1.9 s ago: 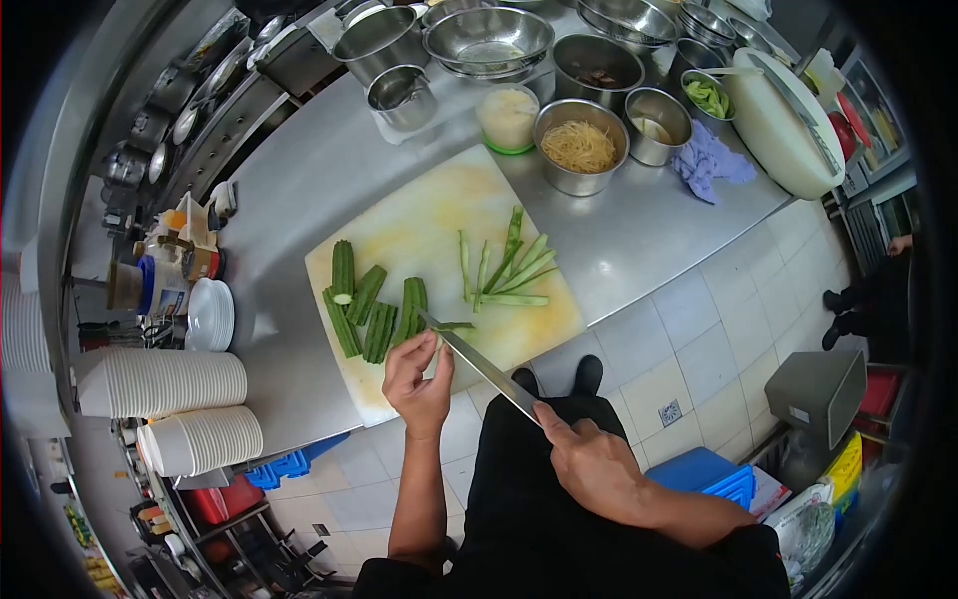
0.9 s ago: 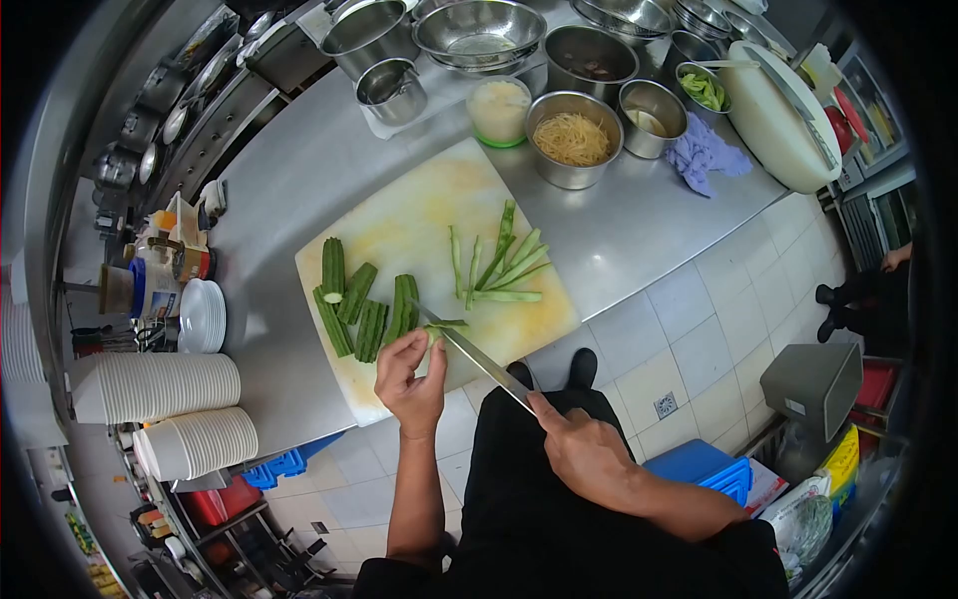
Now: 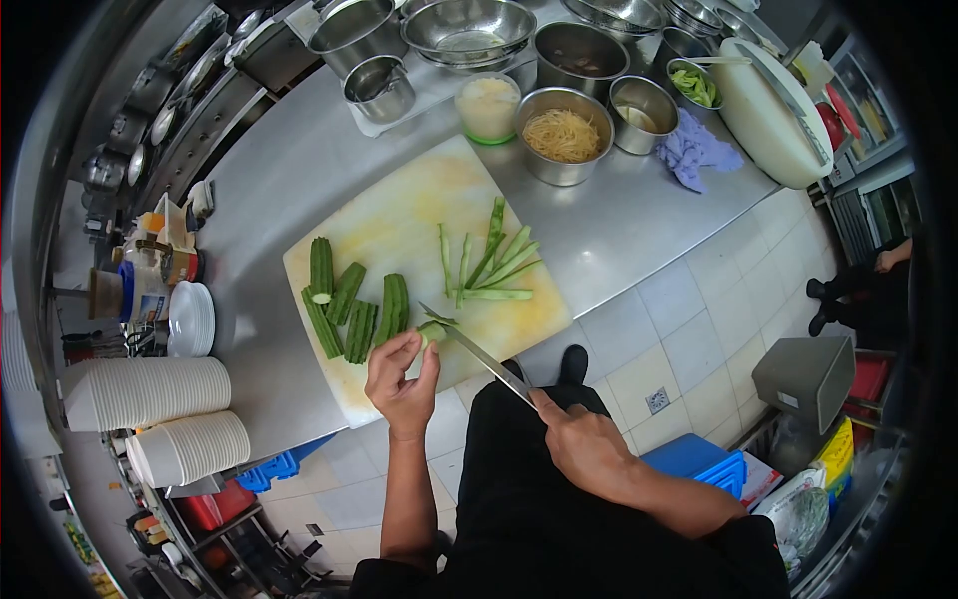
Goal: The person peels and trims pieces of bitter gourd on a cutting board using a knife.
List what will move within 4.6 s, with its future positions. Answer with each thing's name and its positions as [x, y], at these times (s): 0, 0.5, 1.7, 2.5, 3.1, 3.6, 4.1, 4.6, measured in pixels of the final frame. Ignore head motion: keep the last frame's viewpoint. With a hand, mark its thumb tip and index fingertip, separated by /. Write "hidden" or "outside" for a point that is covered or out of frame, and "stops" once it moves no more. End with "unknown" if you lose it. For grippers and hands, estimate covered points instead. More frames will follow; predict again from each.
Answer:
chef's knife with yellow handle: [500, 371] [507, 370] [512, 404] [505, 400] [496, 391] [489, 380] [484, 369] [496, 370]
right hand: [559, 434]/[543, 392] [564, 421]/[551, 388] [574, 469]/[559, 426] [567, 472]/[553, 425] [547, 459]/[533, 413] [534, 443]/[525, 396] [530, 429]/[517, 383] [540, 429]/[532, 393]

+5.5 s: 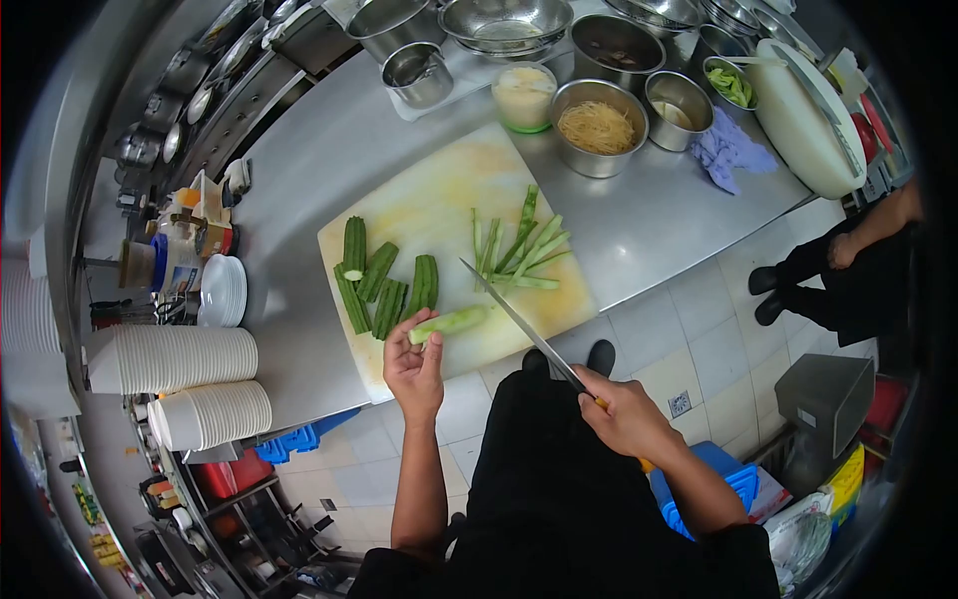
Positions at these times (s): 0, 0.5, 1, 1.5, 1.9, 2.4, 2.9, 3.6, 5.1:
chef's knife with yellow handle: [548, 350] [564, 369] [561, 395] [554, 403] [548, 397] [538, 384] [576, 351] [591, 368] [570, 402]
pale green gourd piece: [448, 323] [442, 333] [453, 328] [456, 327] [458, 327] [455, 330] [384, 311] [412, 209] [414, 220]
ridged green gourd piece: [424, 286] [424, 286] [424, 286] [424, 286] [424, 286] [424, 286] [424, 286] [424, 286] [440, 358]
left hand: [435, 336]/[416, 317] [437, 349]/[419, 327] [451, 341]/[433, 321] [455, 340]/[435, 322] [457, 340]/[438, 321] [456, 342]/[440, 324] [353, 332]/[342, 319] [388, 222]/[375, 211] [450, 363]/[425, 345]
right hand: [583, 402]/[572, 366] [601, 424]/[593, 387] [607, 451]/[596, 410] [604, 461]/[591, 417] [598, 460]/[587, 415] [588, 448]/[576, 405] [613, 413]/[608, 377] [618, 424]/[617, 391] [615, 446]/[605, 411]

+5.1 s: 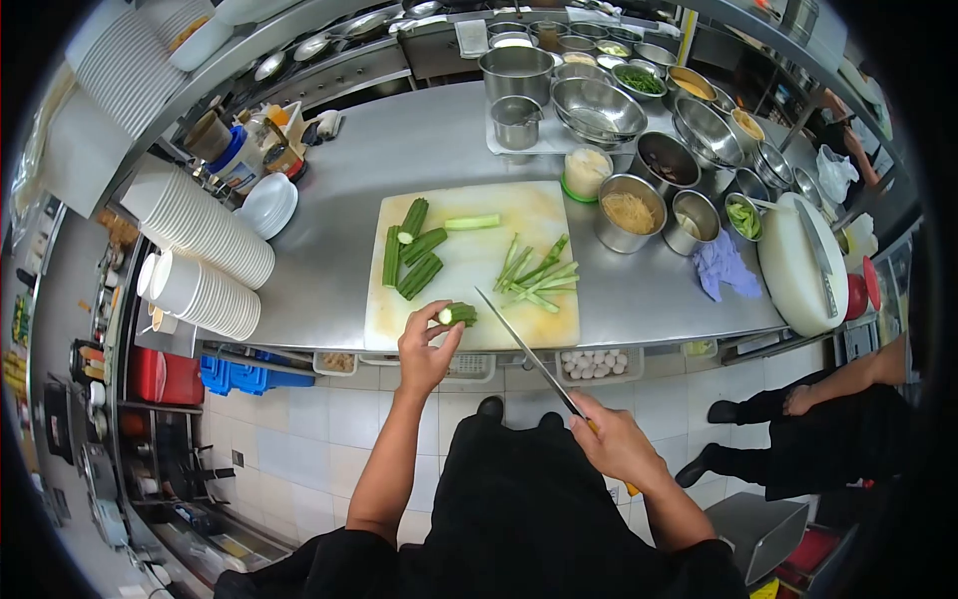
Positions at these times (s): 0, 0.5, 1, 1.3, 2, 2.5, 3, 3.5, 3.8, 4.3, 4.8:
chef's knife with yellow handle: [548, 376] [525, 369] [526, 355] [510, 352] [497, 363] [500, 365] [501, 364] [500, 363] [496, 357] stops
left hand: [461, 325]/[450, 301] [454, 317]/[441, 298] [452, 311]/[443, 297] [447, 305]/[440, 292] [448, 311]/[440, 299] stops
right hand: [572, 422]/[571, 396] [553, 421]/[556, 390] [545, 416]/[549, 378] [538, 420]/[541, 380] [522, 435]/[528, 389] [528, 437]/[531, 389] [530, 437]/[533, 389] [532, 438]/[530, 391] [529, 431]/[528, 385] stops

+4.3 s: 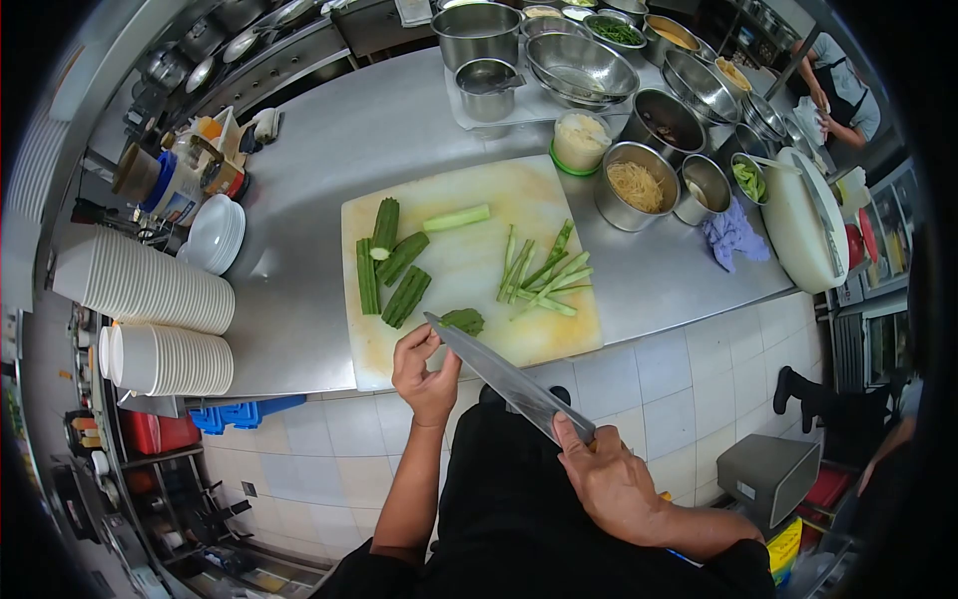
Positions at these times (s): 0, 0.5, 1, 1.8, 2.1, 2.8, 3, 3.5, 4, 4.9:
chef's knife with yellow handle: [522, 392] [527, 396] [530, 398] [522, 387] [520, 384] [517, 374] [517, 371] [516, 363] [512, 351] [519, 352]
right hand: [569, 465]/[565, 416] [574, 468]/[570, 423] [578, 472]/[575, 425] [574, 457]/[567, 412] [571, 452]/[565, 409] [575, 437]/[564, 394] [574, 435]/[565, 391] [572, 426]/[560, 380] [566, 408]/[555, 365] [565, 406]/[555, 367]

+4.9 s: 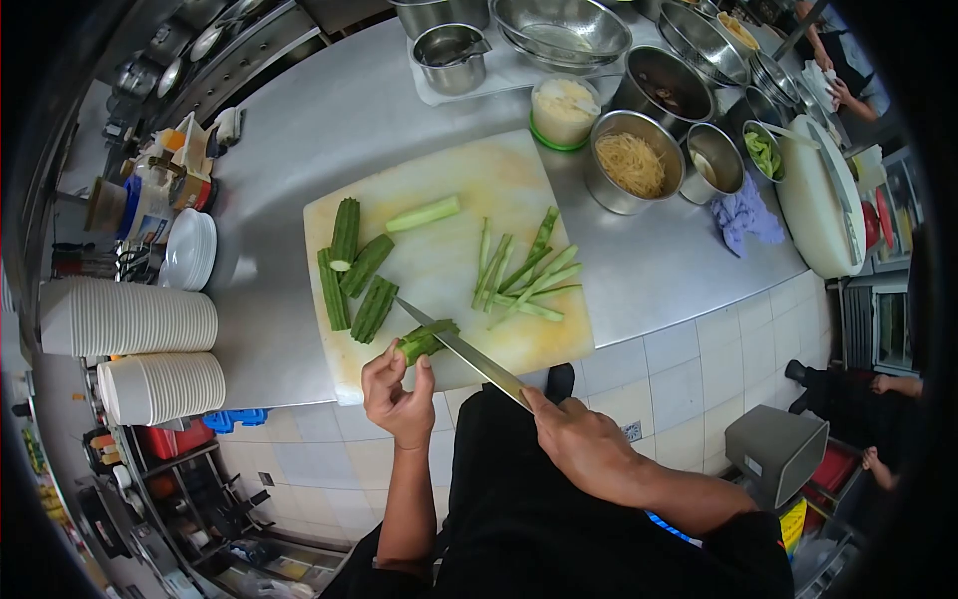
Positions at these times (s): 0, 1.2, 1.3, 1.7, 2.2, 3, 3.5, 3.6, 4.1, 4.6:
chef's knife with yellow handle: [494, 373] [550, 397] [554, 394] [550, 399] [536, 421] [521, 415] [519, 407] [518, 405] [515, 397] [539, 390]
ridged green gourd piece: [428, 340] [439, 349] [441, 350] [446, 353] [439, 351] stops
left hand: [424, 360]/[406, 357] [427, 371]/[422, 346] [429, 373]/[430, 351] [432, 374]/[432, 353] [430, 370]/[430, 348] [431, 371]/[429, 349] [430, 372]/[429, 350] [430, 371]/[429, 348] [431, 370]/[429, 349] [422, 366]/[400, 340]
right hand: [545, 432]/[535, 389] [588, 430]/[571, 430] [588, 427]/[570, 427] [588, 449]/[592, 433] [588, 479]/[585, 451] [570, 481]/[571, 455] [569, 471]/[569, 443] [567, 469]/[566, 440] [555, 452]/[558, 433] [572, 447]/[572, 428]

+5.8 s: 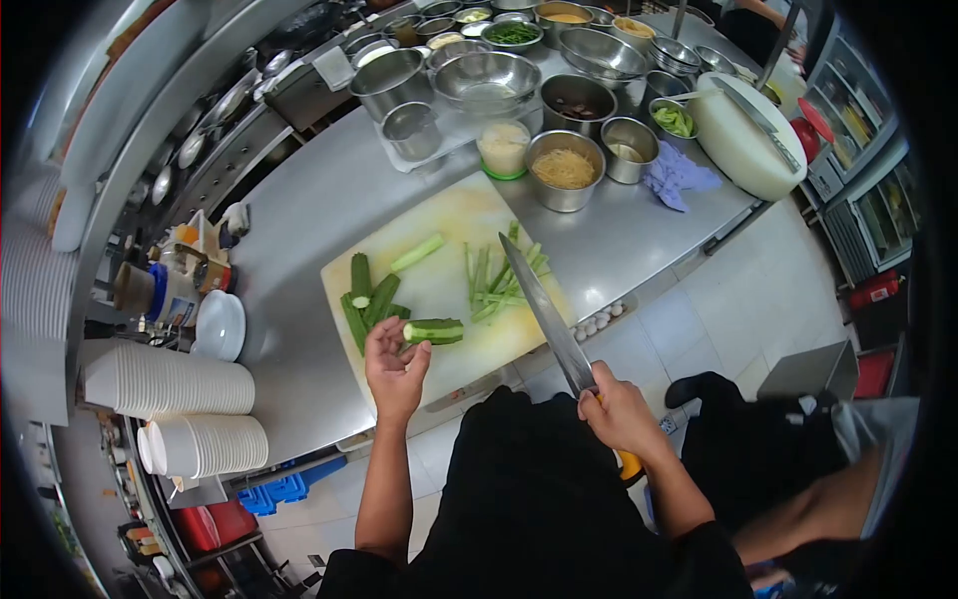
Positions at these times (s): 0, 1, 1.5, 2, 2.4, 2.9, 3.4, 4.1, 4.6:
chef's knife with yellow handle: [566, 349] [487, 383] [484, 443] [482, 431] [451, 410] [442, 400] [439, 405] [432, 403] [432, 402]
ridged green gourd piece: [433, 331] [422, 333] [422, 341] [433, 343] [435, 337] [428, 314] [434, 307] stops
left hand: [423, 345]/[392, 318] [415, 343]/[400, 299] [416, 346]/[406, 301] [427, 347]/[417, 309] [422, 339]/[419, 315] [420, 327]/[414, 298] [426, 320]/[425, 299] stops
right hand: [581, 395]/[590, 385] [481, 428]/[491, 421] [473, 488]/[480, 474] [465, 472]/[472, 464] [436, 453]/[460, 429] [437, 461]/[453, 432] [423, 468]/[450, 439] [415, 469]/[442, 438] [412, 467]/[439, 438]

